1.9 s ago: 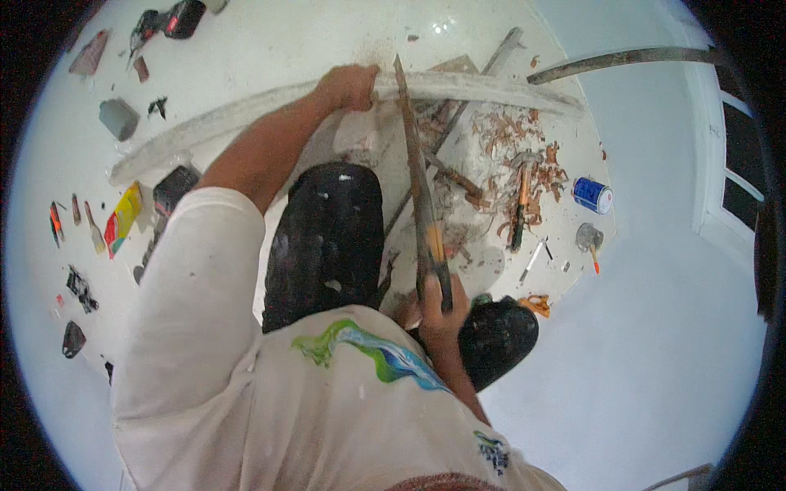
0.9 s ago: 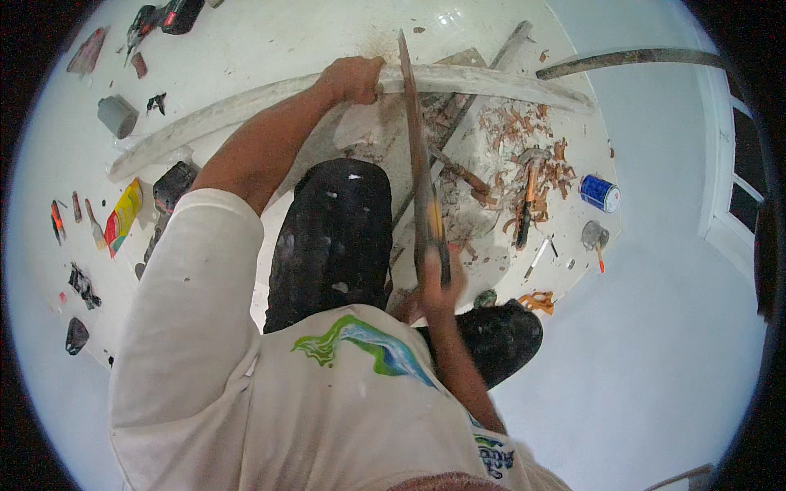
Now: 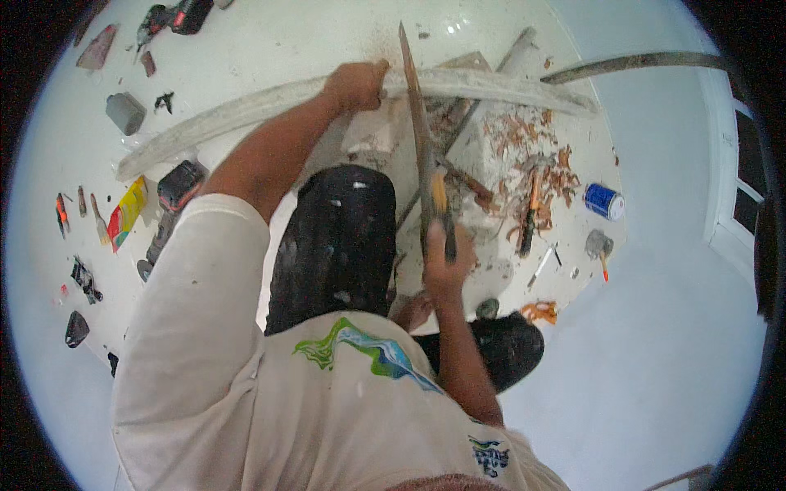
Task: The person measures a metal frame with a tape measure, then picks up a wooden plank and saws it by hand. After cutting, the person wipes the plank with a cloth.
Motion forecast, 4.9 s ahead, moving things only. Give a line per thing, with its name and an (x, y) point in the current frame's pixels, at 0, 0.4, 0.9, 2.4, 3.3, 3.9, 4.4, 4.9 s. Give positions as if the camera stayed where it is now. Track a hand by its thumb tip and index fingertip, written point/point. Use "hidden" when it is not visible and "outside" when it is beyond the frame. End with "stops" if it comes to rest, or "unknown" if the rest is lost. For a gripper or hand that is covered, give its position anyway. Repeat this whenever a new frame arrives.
long pale wooden plank: (312, 92) (310, 89) (314, 89) (301, 91) (303, 88) (316, 85) (356, 121) (380, 135)
hand saw with black and yellow handle: (425, 150) (431, 184) (426, 138) (413, 154) (421, 185) (424, 70) (479, 133) (510, 185)
left hand: (374, 90)/(375, 65) (374, 94)/(375, 68) (378, 95)/(382, 68) (366, 91)/(368, 63) (370, 91)/(373, 63) (382, 98)/(381, 69) (437, 140)/(429, 120) (458, 161)/(463, 138)
right hand: (434, 213)/(437, 205) (444, 256)/(444, 245) (436, 206)/(438, 203) (419, 232)/(431, 214) (427, 252)/(428, 239) (434, 128)/(445, 126) (476, 199)/(490, 188) (507, 250)/(511, 242)

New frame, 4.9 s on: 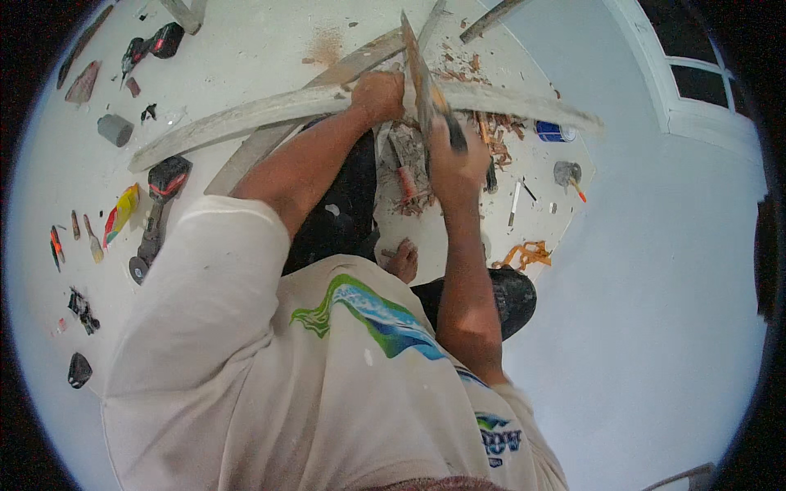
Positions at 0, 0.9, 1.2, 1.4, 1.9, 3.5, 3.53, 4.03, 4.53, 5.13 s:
long pale wooden plank: (324, 101) (334, 96) (312, 107) (332, 99) (319, 105) (316, 111) (322, 108) (324, 107) (317, 106) (297, 104)
hand saw with black and yellow handle: (420, 76) (429, 66) (429, 183) (426, 58) (409, 69) (420, 111) (427, 85) (418, 68) (413, 63) (419, 150)
left hand: (393, 105)/(393, 87) (403, 101)/(402, 85) (381, 101)/(380, 81) (404, 100)/(407, 79) (390, 108)/(386, 88) (389, 113)/(380, 99) (390, 112)/(382, 99) (396, 108)/(390, 90) (393, 99)/(388, 82) (368, 93)/(355, 80)
right hand: (439, 127)/(443, 126) (437, 119)/(447, 119) (452, 258)/(455, 245) (435, 120)/(450, 113) (425, 128)/(433, 133) (434, 211)/(442, 200) (432, 178)/(440, 171) (428, 137)/(438, 135) (435, 128)/(445, 126) (447, 247)/(464, 223)

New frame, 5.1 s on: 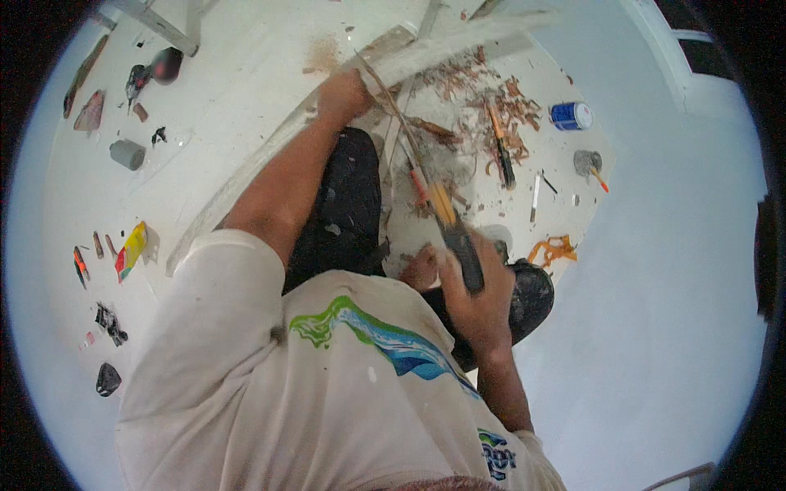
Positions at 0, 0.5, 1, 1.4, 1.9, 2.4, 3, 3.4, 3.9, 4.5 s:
long pale wooden plank: (301, 117) (290, 122) (291, 133) (295, 135) (317, 128) (308, 127) (299, 132) (294, 133) (251, 165) (221, 191)
hand saw with black and yellow handle: (415, 153) (433, 126) (394, 73) (396, 79) (398, 77) (402, 103) (422, 201) (423, 197) (414, 171) (385, 63)
left hand: (371, 98)/(357, 86) (398, 100)/(392, 90) (401, 106)/(396, 97) (402, 115)/(399, 94) (399, 116)/(388, 103) (394, 115)/(385, 104) (382, 116)/(373, 107) (380, 120)/(372, 111) (378, 111)/(373, 105) (368, 107)/(360, 101)
right hand: (451, 254)/(470, 227) (467, 190)/(472, 184) (435, 117)/(449, 113) (427, 132)/(435, 132) (425, 155)/(437, 150) (426, 180)/(439, 167) (444, 280)/(453, 267) (437, 260)/(447, 245) (440, 236)/(448, 224) (412, 127)/(420, 122)

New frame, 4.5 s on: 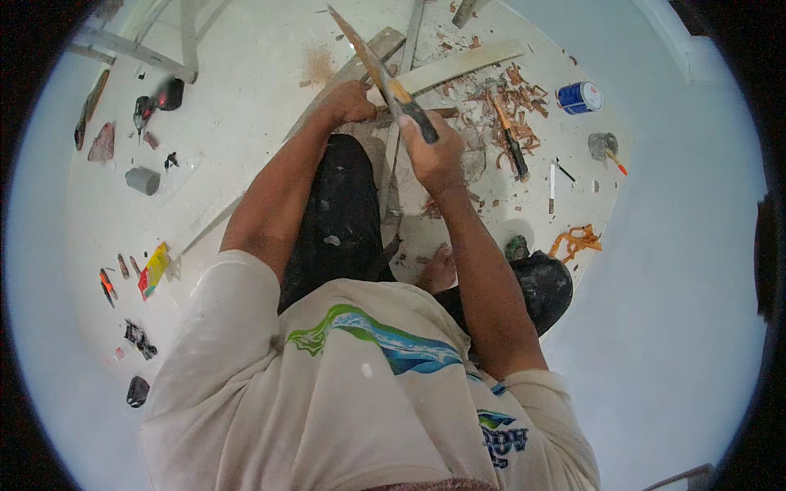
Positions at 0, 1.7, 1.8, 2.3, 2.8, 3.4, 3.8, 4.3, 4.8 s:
long pale wooden plank: (233, 206) hidden hidden hidden (148, 68) (138, 215) (162, 256) (196, 272) (220, 263)
hand saw with black and yellow handle: (375, 68) (446, 96) stops
metal file with brown handle: (430, 113) (430, 113) (430, 113) (430, 113) (388, 116) (114, 148) (230, 207) (217, 218) (204, 231)
right hand: (408, 128)/(418, 122) (411, 182)/(418, 180) (410, 176)/(419, 175) (401, 176)/(405, 169) (401, 125)/(401, 117) (204, 278)/(213, 262) (309, 243)/(315, 241) (337, 248)/(340, 237) (257, 309)/(260, 290)

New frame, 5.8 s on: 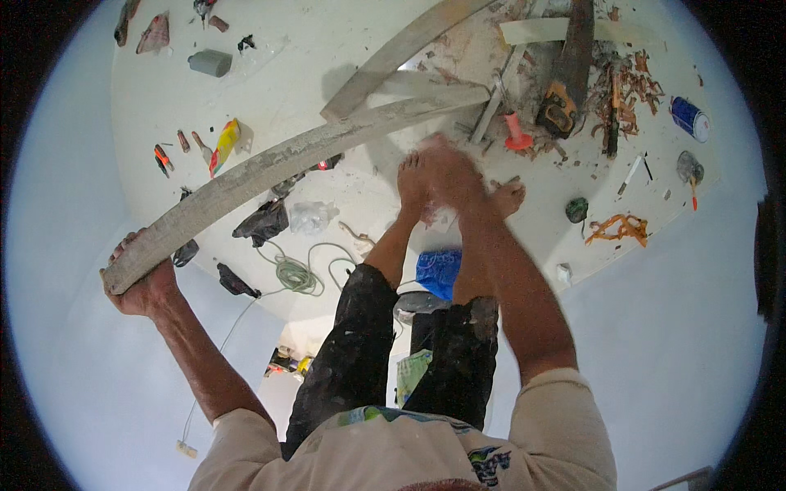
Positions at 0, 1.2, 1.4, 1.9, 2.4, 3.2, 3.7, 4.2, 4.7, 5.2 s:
long pale wooden plank: (289, 157) (297, 157) (309, 140) (305, 139) (319, 128) (343, 129) (327, 133) (319, 145) (302, 167) (313, 157)
metal file with brown handle: hidden (422, 123) (433, 121) (458, 115) (480, 111) (439, 127) (424, 132) (406, 138) (366, 154) (389, 147)
left hand: (108, 278)/(113, 262) (108, 268)/(123, 261) (107, 251)/(120, 241) (106, 249)/(119, 236) (108, 240)/(120, 235) (165, 208)/(168, 217) (155, 222)/(159, 230) (148, 223)/(158, 236) (131, 241)/(153, 251) (127, 240)/(150, 250)
right hand: (415, 169)/(419, 153) (435, 170)/(439, 161) (442, 160)/(446, 151) (451, 145)/(453, 135) (457, 143)/(459, 141) (437, 152)/(442, 147) (438, 150)/(443, 145) (387, 171)/(390, 167) (354, 187)/(359, 185) (390, 184)/(392, 177)

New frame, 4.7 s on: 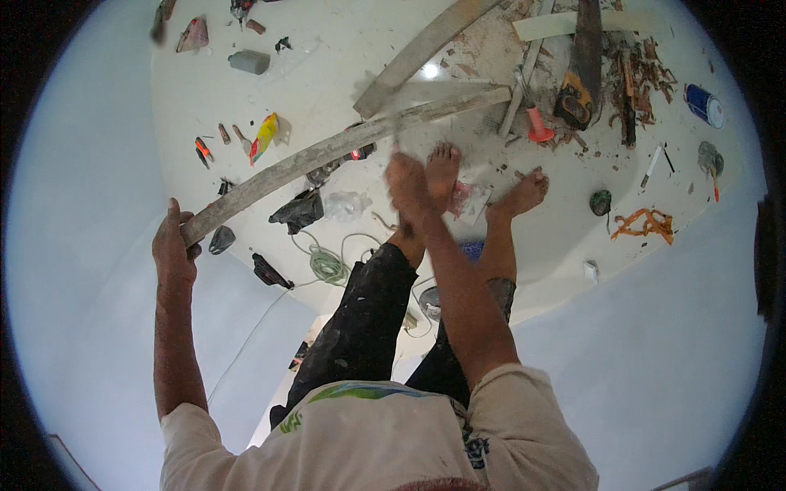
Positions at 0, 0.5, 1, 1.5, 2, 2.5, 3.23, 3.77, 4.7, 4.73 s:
long pale wooden plank: (338, 145) (348, 136) (345, 137) (337, 148) (341, 148) (339, 139) (368, 82) (361, 80) (310, 142) (309, 144)
metal file with brown handle: (397, 137) (418, 131) (442, 125) (406, 136) (412, 142) (417, 148) (578, 196) (586, 198) (569, 203) (569, 203)
left hand: (175, 195)/(193, 209) (171, 194)/(191, 207) (167, 183)/(190, 195) (170, 202)/(191, 209) (180, 212)/(193, 213) (173, 198)/(184, 202) (112, 151)/(123, 145) (61, 200)/(68, 165) (160, 206)/(182, 191) (162, 212)/(183, 197)
right hand: (386, 169)/(391, 168) (420, 170)/(422, 164) (413, 156)/(409, 152) (415, 160)/(417, 159) (395, 156)/(399, 150) (409, 170)/(413, 165) (557, 199)/(559, 201) (557, 191)/(558, 192) (513, 245)/(514, 247) (509, 255)/(509, 257)

